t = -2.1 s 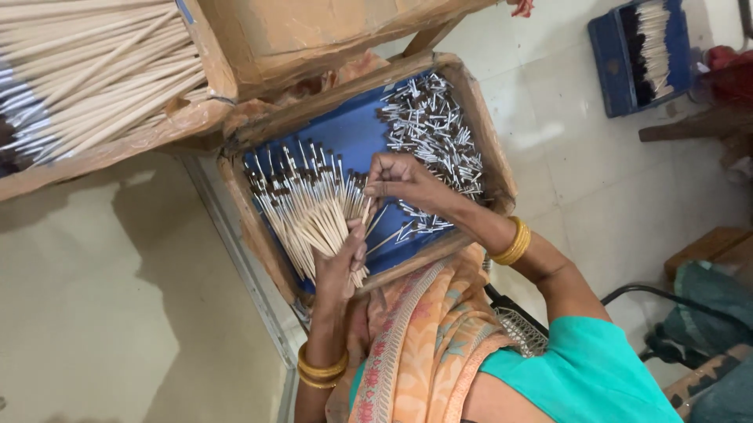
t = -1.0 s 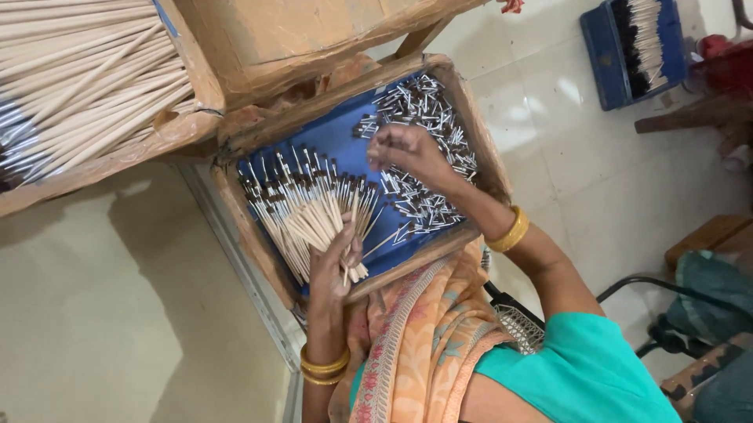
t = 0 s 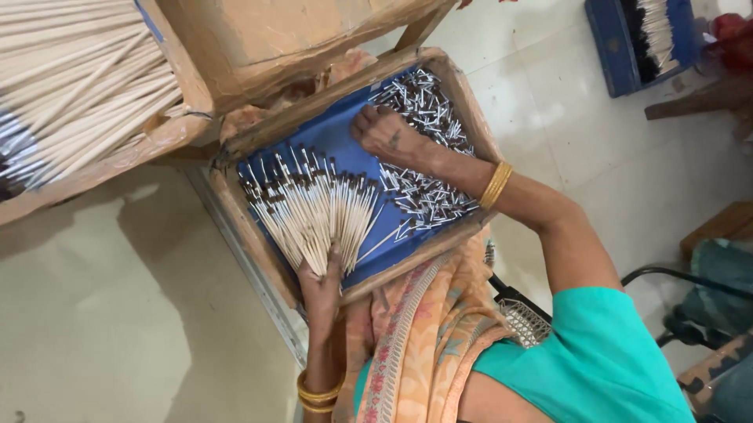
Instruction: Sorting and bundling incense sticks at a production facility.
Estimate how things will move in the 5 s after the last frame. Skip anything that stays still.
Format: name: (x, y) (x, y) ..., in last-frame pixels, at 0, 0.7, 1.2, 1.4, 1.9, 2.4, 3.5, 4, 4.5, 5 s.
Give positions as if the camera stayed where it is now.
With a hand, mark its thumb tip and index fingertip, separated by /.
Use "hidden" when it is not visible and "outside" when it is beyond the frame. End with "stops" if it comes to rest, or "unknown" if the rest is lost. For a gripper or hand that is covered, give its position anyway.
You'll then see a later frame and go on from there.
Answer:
bundle of wooden sticks: (315, 250) (324, 234) (338, 237) (325, 244) (322, 230) (333, 236) (320, 242) (355, 245) (310, 245) (321, 236)
thin wooden stick: hidden hidden hidden hidden (350, 207) (366, 215) hidden hidden hidden hidden
left hand: (336, 248)/(337, 245) (351, 231)/(350, 220) (343, 243)/(337, 230) (340, 237)/(330, 224) (349, 224)/(346, 210) (361, 230)/(362, 220) (350, 239)/(346, 232) (358, 240)/(353, 232) (325, 243)/(315, 230) (344, 230)/(347, 220)
right hand: (369, 143)/(357, 125) (369, 169)/(370, 172) (366, 161)/(361, 157) (370, 140)/(357, 123) (363, 148)/(365, 141) (372, 181)/(374, 182) (364, 176)/(365, 177) (360, 181)/(367, 184) (361, 133)/(358, 119) (365, 167)/(361, 167)

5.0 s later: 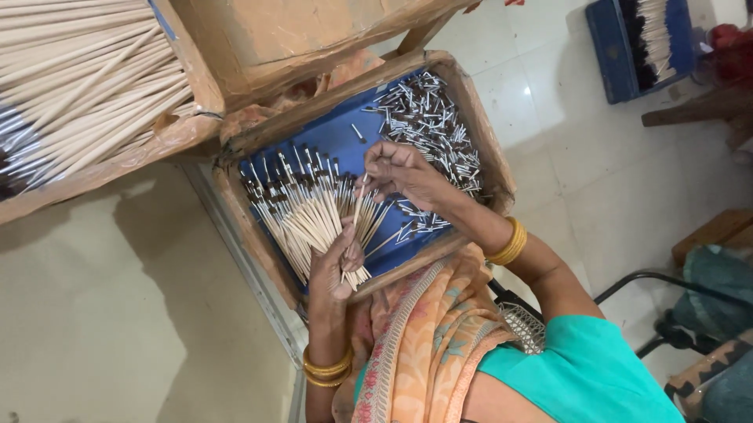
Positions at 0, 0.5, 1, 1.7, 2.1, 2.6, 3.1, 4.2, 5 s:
bundle of wooden sticks: (326, 235) (346, 248) (311, 245) (323, 237) (326, 239) (322, 240) (304, 248) (318, 243) (340, 250)
metal ferrule with dark bristles: (358, 133) (358, 133) (348, 116) (366, 182) (372, 190) (362, 201) hidden hidden hidden
left hand: (349, 229)/(352, 219) (346, 248)/(342, 228) (330, 243)/(336, 242) (352, 235)/(355, 229) (356, 234)/(354, 221) (352, 233)/(351, 222) (323, 247)/(318, 239) (350, 237)/(351, 226) (358, 237)/(353, 224)
right hand: (372, 166)/(368, 167) (362, 179)/(363, 182) (362, 135)/(358, 124) (370, 173)/(368, 178) (369, 177)/(371, 184) (362, 193)/(363, 196) (366, 128)/(363, 115) (368, 181)/(369, 186) (362, 188)/(369, 189)

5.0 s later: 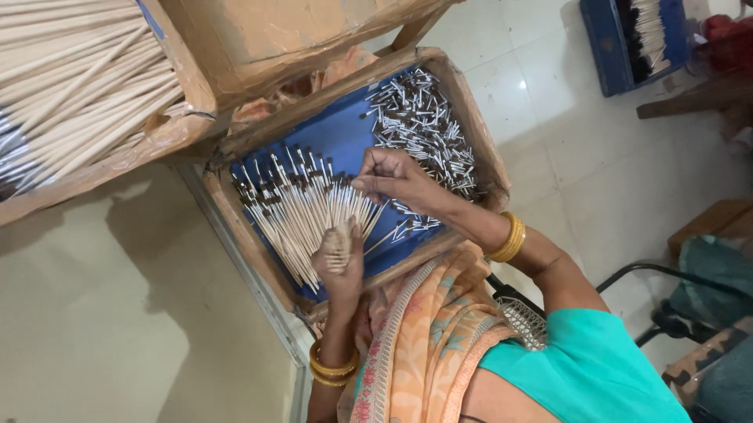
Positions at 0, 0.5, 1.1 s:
bundle of wooden sticks: (338, 247) (311, 248) (311, 237)
left hand: (356, 234)/(350, 221) (337, 245)/(334, 234) (330, 236)/(332, 226)
right hand: (359, 184)/(365, 185) (377, 126)/(374, 115) (386, 128)/(380, 113)

